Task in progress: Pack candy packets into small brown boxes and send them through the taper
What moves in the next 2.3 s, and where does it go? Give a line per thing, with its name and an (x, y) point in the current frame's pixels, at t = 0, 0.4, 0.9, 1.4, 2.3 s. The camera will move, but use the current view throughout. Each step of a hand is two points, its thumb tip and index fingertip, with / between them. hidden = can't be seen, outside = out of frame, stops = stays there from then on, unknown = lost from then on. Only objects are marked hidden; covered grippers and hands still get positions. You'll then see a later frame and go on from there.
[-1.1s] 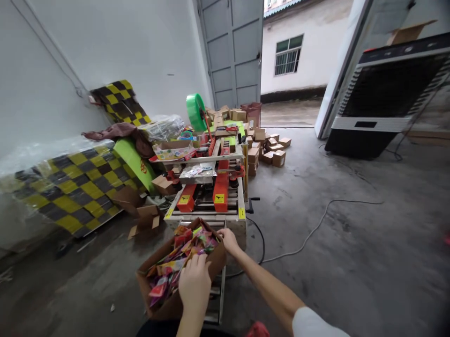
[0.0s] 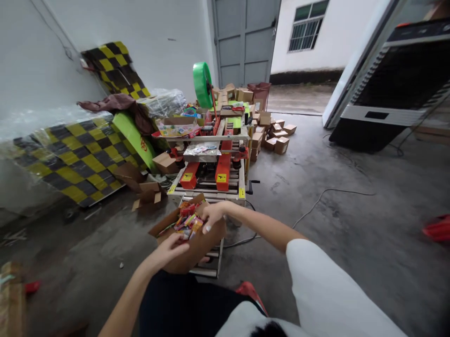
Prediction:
small brown box of candy packets: (188, 234) (189, 233) (194, 228) (198, 231) (193, 224)
left hand: (188, 243)/(188, 240) (186, 234)/(176, 225) (187, 232)/(166, 215) (191, 233)/(174, 221) (200, 247)/(179, 222)

